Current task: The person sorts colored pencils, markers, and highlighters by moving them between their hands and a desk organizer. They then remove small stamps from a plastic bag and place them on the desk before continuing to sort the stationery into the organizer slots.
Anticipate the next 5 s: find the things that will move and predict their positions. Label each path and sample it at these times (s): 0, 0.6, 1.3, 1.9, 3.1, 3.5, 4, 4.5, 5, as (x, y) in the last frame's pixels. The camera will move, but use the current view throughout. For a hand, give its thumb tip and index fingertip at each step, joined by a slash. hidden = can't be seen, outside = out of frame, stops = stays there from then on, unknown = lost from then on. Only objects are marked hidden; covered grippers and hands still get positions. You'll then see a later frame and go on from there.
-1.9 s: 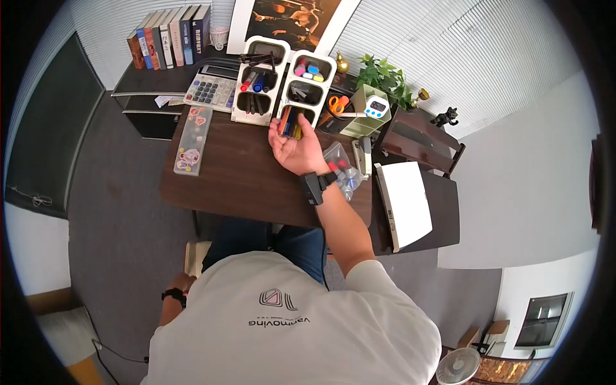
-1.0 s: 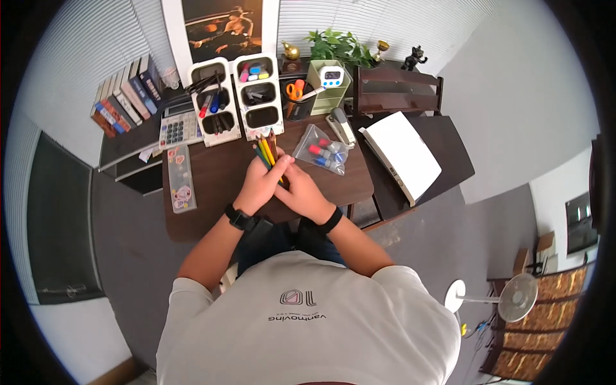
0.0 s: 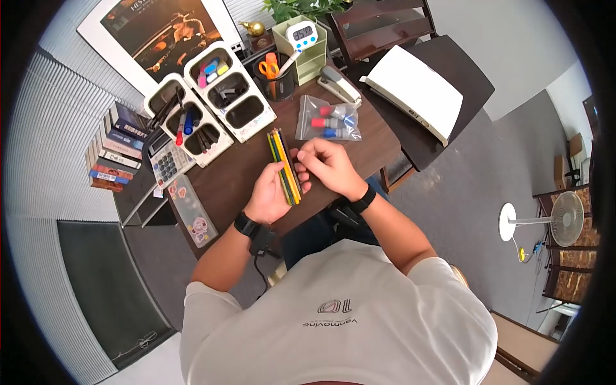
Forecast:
yellow colored pencil: (286, 166) (267, 167) (266, 154) (249, 150) (232, 133) stops
dark brown colored pencil: hidden hidden hidden hidden hidden (269, 155) (266, 153) (242, 152) (241, 131)
blue colored pencil: hidden hidden hidden hidden hidden (267, 160) (264, 160) (248, 157) (252, 160)
olive green colored pencil: hidden (259, 173) (258, 169) (249, 164) (246, 162) (248, 163) (246, 163) (238, 162) (244, 164)
left hand: (281, 161)/(297, 154) (263, 156)/(273, 154) (258, 155)/(271, 146) (247, 150)/(257, 133) (245, 149)/(256, 132) (247, 150)/(258, 134) (244, 148)/(254, 133) (236, 147)/(247, 133) (244, 152)/(254, 140)
right hand: (300, 154)/(301, 161) (293, 178)/(289, 156) (301, 164)/(293, 158) (297, 169)/(287, 154) (282, 186)/(270, 172) (287, 176)/(278, 164) (288, 176)/(280, 166) (267, 171)/(258, 160) (263, 147)/(258, 136)

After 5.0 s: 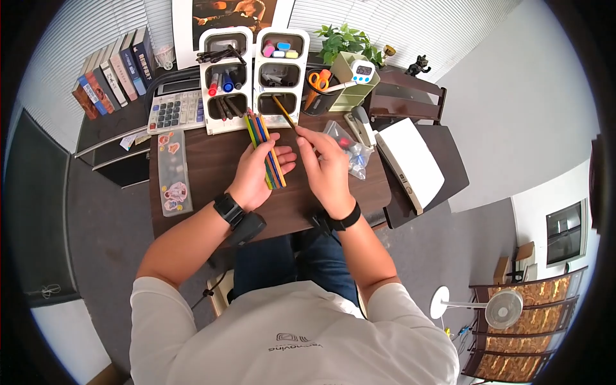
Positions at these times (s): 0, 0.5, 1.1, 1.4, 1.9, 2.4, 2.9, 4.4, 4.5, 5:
yellow colored pencil: (284, 112) (282, 109) (271, 110) stops
orange colored pencil: (273, 151) (270, 156) (289, 189) (287, 164) (299, 155) (276, 110) stops
blue colored pencil: (269, 152) (265, 151) (277, 159) (284, 163) (281, 166) (284, 185) (284, 166) (278, 109) stops
pink colored pencil: (254, 121) hidden hidden hidden hidden hidden hidden (287, 184) (286, 184) (290, 161)
olive green colored pencil: (260, 152) (257, 154) (279, 183) (275, 165) (277, 166) (278, 175) (277, 167) stops
left hand: (269, 139)/(279, 135) (269, 143)/(275, 142) (285, 158)/(298, 166) (284, 156)/(295, 152) (286, 155)/(299, 153) (284, 155)/(302, 160) (283, 158)/(297, 157) (282, 152)/(305, 158) (282, 153)/(305, 158) (288, 157)/(303, 158)
right hand: (301, 142)/(301, 130) (297, 128)/(298, 116) (278, 135)/(278, 118) (299, 185)/(298, 167) (314, 194)/(317, 178) (282, 133)/(285, 121) (304, 179)/(303, 164) (288, 137)/(286, 125) (287, 137)/(284, 124) (297, 203)/(299, 183)

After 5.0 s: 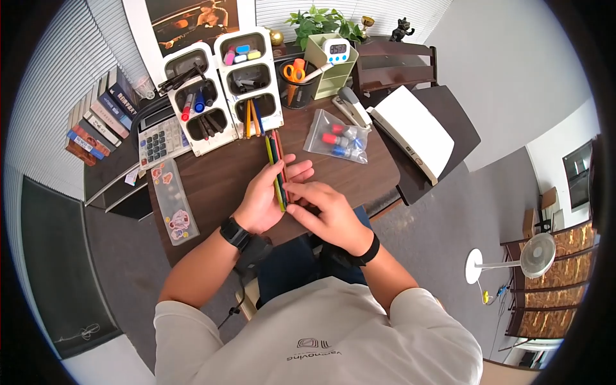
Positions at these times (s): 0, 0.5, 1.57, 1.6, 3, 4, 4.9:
brown colored pencil: (285, 164) (289, 141) (263, 116) stops
pink colored pencil: (281, 164) (281, 168) (285, 165) (285, 164) (267, 111) stops
dark green colored pencil: (277, 169) (278, 171) (280, 169) (280, 170) (284, 179) (291, 161) (268, 119)
right hand: (294, 207)/(291, 186) (310, 180)/(309, 161) (296, 206)/(292, 185) (294, 213)/(291, 191) (270, 138)/(271, 123) (308, 200)/(304, 188) (265, 134)/(268, 120)

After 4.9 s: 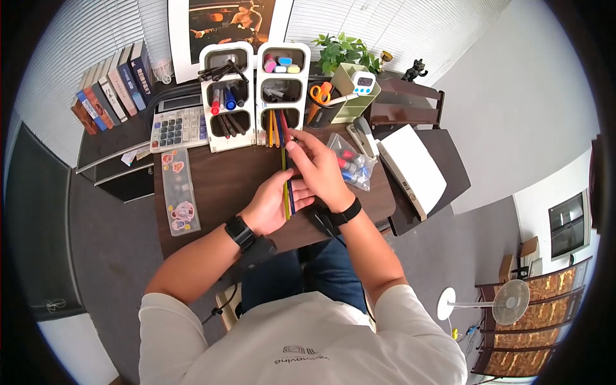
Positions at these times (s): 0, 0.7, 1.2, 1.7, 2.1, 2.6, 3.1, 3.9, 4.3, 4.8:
navy colored pencil: (290, 192) (294, 183) (297, 137) (267, 125) (268, 130) (268, 130) hidden hidden hidden hidden
olive green colored pencil: (286, 185) (286, 184) (287, 182) (289, 189) (286, 182) (306, 179) (304, 152) (268, 127) stops
left hand: (290, 168)/(309, 171) (294, 169)/(307, 169) (286, 165)/(304, 167) (284, 161)/(307, 161) (286, 164)/(306, 165) (278, 157)/(300, 166) (259, 139)/(284, 143) (249, 134)/(289, 136) (280, 159)/(289, 148) (265, 150)/(263, 137)
right hand: (290, 145)/(292, 133) (298, 223)/(299, 200) (315, 172)/(313, 154) (269, 143)/(267, 130) (291, 176)/(288, 158) (327, 206)/(330, 194) (319, 175)/(324, 159) (273, 148)/(272, 132) (317, 166)/(318, 153) (311, 117)/(308, 102)

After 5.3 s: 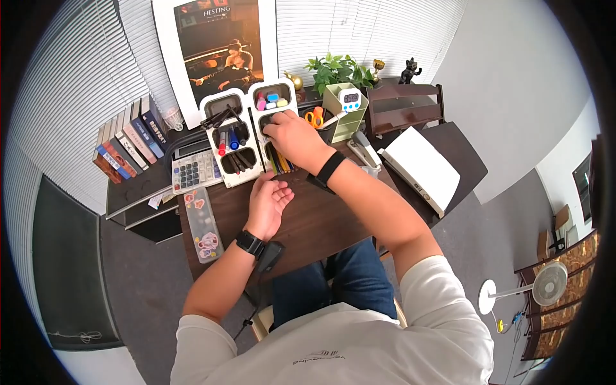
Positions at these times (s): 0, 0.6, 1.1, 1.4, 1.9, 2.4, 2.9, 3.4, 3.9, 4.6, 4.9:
pair of white markers with black caps: (269, 123) (311, 155) (308, 195) (308, 197) (309, 198) (317, 154) (269, 131) stops
pink highlighter: (261, 103) (261, 103) (261, 103) (261, 103) (261, 103) (261, 103) (261, 103) (292, 113) (331, 127) (323, 205) (327, 197)
blue highlighter: hidden hidden hidden hidden hidden hidden hidden hidden (318, 137) (311, 202) (308, 193)
blue highlighter: (272, 97) (272, 97) (272, 97) (272, 97) (272, 97) (272, 97) (272, 97) (268, 100) (325, 141) (313, 214) (302, 205)
yellow highlighter: (282, 102) (282, 102) (282, 102) (282, 102) (282, 102) (282, 102) (282, 102) (300, 125) (320, 152) (299, 212) (291, 208)
left hand: (274, 181)/(274, 173) (305, 194)/(312, 186) (304, 191)/(308, 187) (304, 193)/(306, 192) (299, 190)/(305, 187) (310, 197)/(314, 183) (306, 192)/(312, 189) (302, 190)/(310, 189) (306, 194)/(314, 183) (324, 217)/(325, 197) (318, 209)/(319, 189)
right hand: (275, 137)/(269, 130) (334, 167)/(332, 153) (330, 212)/(328, 195) (331, 212)/(328, 197) (335, 210)/(333, 196) (338, 169)/(340, 152) (273, 141)/(265, 129) (276, 111)/(253, 105) (346, 160)/(357, 133) (320, 220)/(324, 202) (323, 215)/(328, 195)

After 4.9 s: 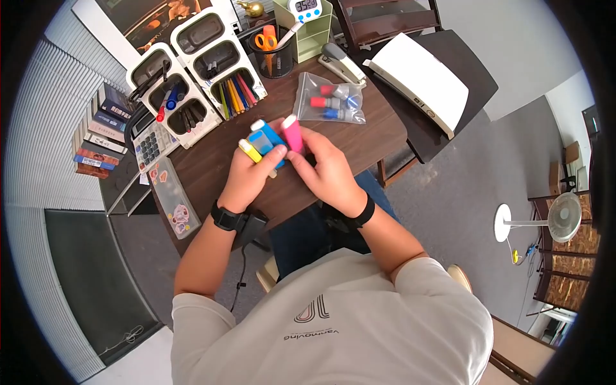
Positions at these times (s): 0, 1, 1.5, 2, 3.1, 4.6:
pink highlighter: (293, 134) (281, 133) (244, 76) (179, 50) stops
blue highlighter: (269, 134) (272, 134) (280, 146) (278, 148) (186, 40) (192, 45)
blue highlighter: (266, 149) (261, 144) (267, 147) (267, 147) (279, 149) (212, 32)
yellow highlighter: (255, 156) (255, 155) (261, 155) (264, 155) (273, 156) (269, 160)
left hand: (284, 151)/(282, 126) (269, 140)/(279, 124) (268, 139)/(277, 129) (268, 139)/(277, 131) (268, 138)/(286, 131) (259, 136)/(273, 153)
right hand: (292, 159)/(293, 132) (289, 165)/(286, 136) (266, 96)/(251, 64) (185, 62)/(176, 40) (204, 41)/(191, 32) (213, 41)/(201, 27)

